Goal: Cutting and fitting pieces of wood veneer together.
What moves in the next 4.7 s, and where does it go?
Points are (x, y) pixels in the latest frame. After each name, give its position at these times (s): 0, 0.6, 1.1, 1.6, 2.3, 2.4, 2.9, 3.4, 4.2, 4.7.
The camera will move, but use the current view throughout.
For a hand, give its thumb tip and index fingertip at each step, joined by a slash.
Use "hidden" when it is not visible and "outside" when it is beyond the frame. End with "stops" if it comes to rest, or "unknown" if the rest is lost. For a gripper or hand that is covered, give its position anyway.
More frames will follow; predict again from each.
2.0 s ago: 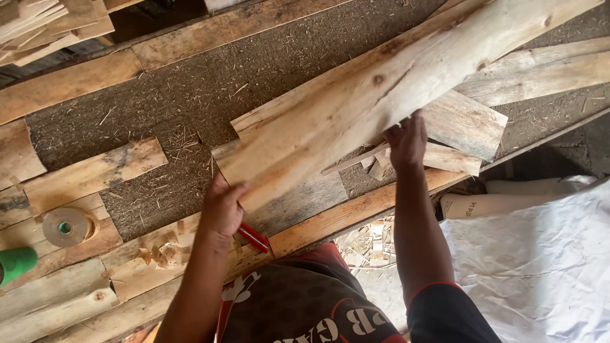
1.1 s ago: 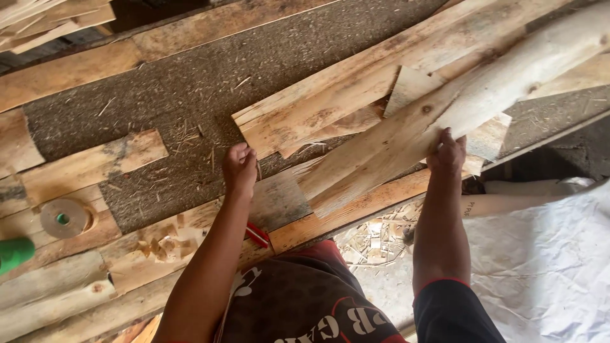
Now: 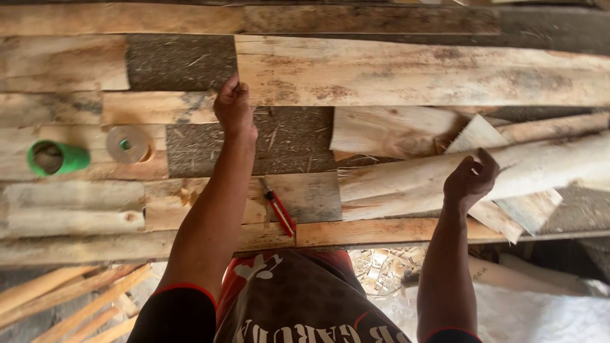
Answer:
long mottled veneer sheet: (429, 74) (340, 75) (314, 62) (300, 53) (296, 46) stops
left hand: (245, 84)/(238, 73) (166, 87)/(160, 75) (124, 79)/(127, 67) (125, 79)/(129, 73) (126, 79)/(132, 69) (124, 79)/(131, 69) (123, 79)/(131, 70) (125, 83)/(132, 71) (126, 86)/(133, 69) (122, 82)/(129, 68)
right hand: (470, 156)/(484, 151) (344, 95)/(340, 95) (328, 88)/(326, 84) (317, 81)/(315, 79) (303, 74)/(310, 79) (302, 73)/(310, 80) (300, 71)/(305, 77) (299, 71)/(304, 77) (297, 71)/(306, 79) (295, 69)/(301, 76)

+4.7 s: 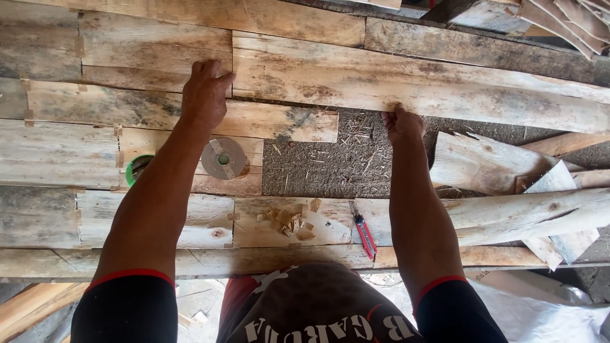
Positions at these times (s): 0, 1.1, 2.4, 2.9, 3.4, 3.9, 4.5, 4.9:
long mottled veneer sheet: (419, 85) (416, 84) (437, 87) stops
red utility knife: (364, 232) (364, 232) (362, 216) (363, 218) (372, 232) (387, 173) (402, 81) (397, 78)
left hand: (219, 90)/(233, 75) (217, 89)/(232, 75) (232, 71)/(229, 66) (337, 94)/(355, 84) (392, 97)/(396, 67) (390, 93)/(396, 65) (396, 88)/(403, 62) (395, 91)/(404, 62)
right hand: (401, 103)/(399, 108) (399, 102)/(397, 108) (358, 232)/(374, 220) (369, 228)/(378, 220) (379, 243)/(385, 237) (390, 183)/(392, 180) (410, 100)/(418, 72) (402, 109)/(415, 69)

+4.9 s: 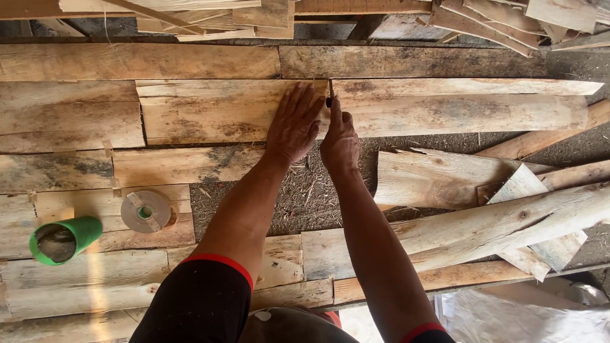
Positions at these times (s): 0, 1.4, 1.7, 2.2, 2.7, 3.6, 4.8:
red utility knife: (331, 105) (328, 110) (328, 113) (328, 121) (327, 126) (329, 138) (329, 159)
right hand: (337, 137)/(339, 96) (337, 140)/(332, 104) (337, 142)/(332, 106) (338, 147)/(333, 115) (337, 150)/(332, 121) (339, 164)/(334, 132) (337, 182)/(334, 153)

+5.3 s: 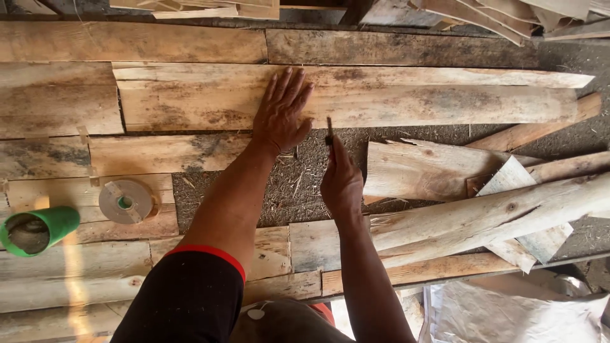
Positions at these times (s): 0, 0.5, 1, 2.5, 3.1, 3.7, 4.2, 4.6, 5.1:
red utility knife: (330, 141) (321, 92) (321, 91) (320, 100) (321, 120) (320, 148) (329, 133) (320, 92) (318, 89)
right hand: (336, 155)/(331, 135) (328, 118)/(329, 85) (328, 122)/(327, 83) (332, 120)/(318, 98) (334, 140)/(323, 112) (335, 168)/(321, 139) (336, 147)/(326, 132) (326, 108)/(327, 83) (330, 117)/(324, 81)

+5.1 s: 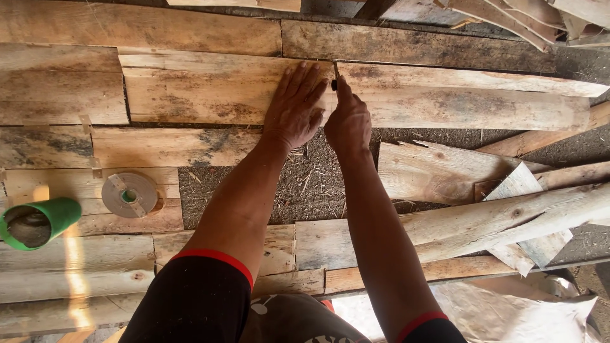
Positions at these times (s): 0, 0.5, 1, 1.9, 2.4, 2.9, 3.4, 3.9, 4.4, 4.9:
long mottled veneer sheet: (367, 93) (367, 93) (367, 93) (367, 93) (367, 93) (367, 93) (367, 93) (367, 93) (367, 93) (429, 97)
red utility knife: (335, 86) (337, 103) (337, 137) (340, 88) (338, 88) (338, 93) (337, 124) (340, 175) (347, 192) (347, 192)
right hand: (346, 115)/(342, 77) (346, 125)/(336, 102) (347, 154)/(337, 133) (345, 109)/(349, 83) (345, 108)/(346, 82) (347, 116)/(338, 89) (347, 140)/(337, 122) (343, 183)/(342, 170) (408, 139)/(423, 131) (450, 117)/(442, 115)

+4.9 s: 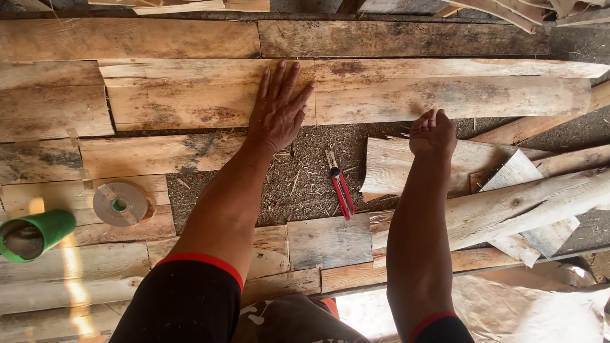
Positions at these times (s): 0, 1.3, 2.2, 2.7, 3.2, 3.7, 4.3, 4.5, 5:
long mottled veneer sheet: (419, 91) (484, 127) (478, 147) stops
short mottled veneer piece: hidden (212, 98) (212, 98) (221, 103) (264, 127) (226, 165) (202, 222) (208, 204) (253, 101)
left hand: (303, 107)/(315, 79) (305, 107)/(299, 81) (179, 113)/(170, 91) (177, 132)/(157, 114) (199, 163)/(198, 166) (238, 216)/(241, 212) (201, 183)/(205, 169) (198, 167)/(201, 159) (116, 103)/(109, 70)
right hand: (445, 110)/(436, 108) (490, 145)/(490, 143) (327, 127)/(331, 105) (333, 109)/(341, 101) (366, 165)/(361, 160) (302, 244)/(294, 243) (327, 160)/(333, 142) (323, 153)/(321, 148) (353, 100)/(351, 99)

